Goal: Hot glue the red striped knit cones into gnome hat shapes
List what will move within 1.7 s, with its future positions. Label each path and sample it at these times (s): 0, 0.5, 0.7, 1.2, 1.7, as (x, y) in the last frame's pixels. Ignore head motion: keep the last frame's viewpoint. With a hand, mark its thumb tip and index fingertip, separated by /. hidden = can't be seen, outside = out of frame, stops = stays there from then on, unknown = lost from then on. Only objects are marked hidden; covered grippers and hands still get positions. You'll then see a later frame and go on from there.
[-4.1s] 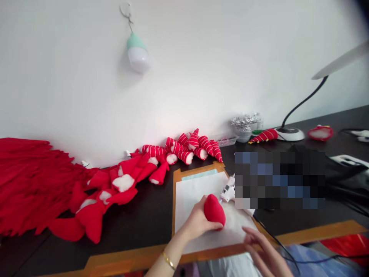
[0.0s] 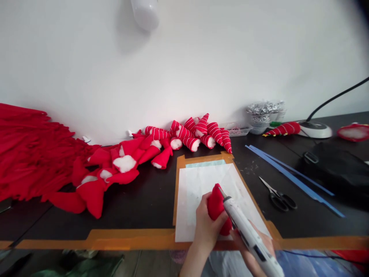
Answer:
white hot glue gun: hidden hidden (248, 233) (244, 228) (257, 183)
left hand: (227, 210)/(217, 196) (227, 210)/(217, 196) (227, 210)/(217, 196) (227, 209)/(217, 196) (221, 203)/(210, 192)

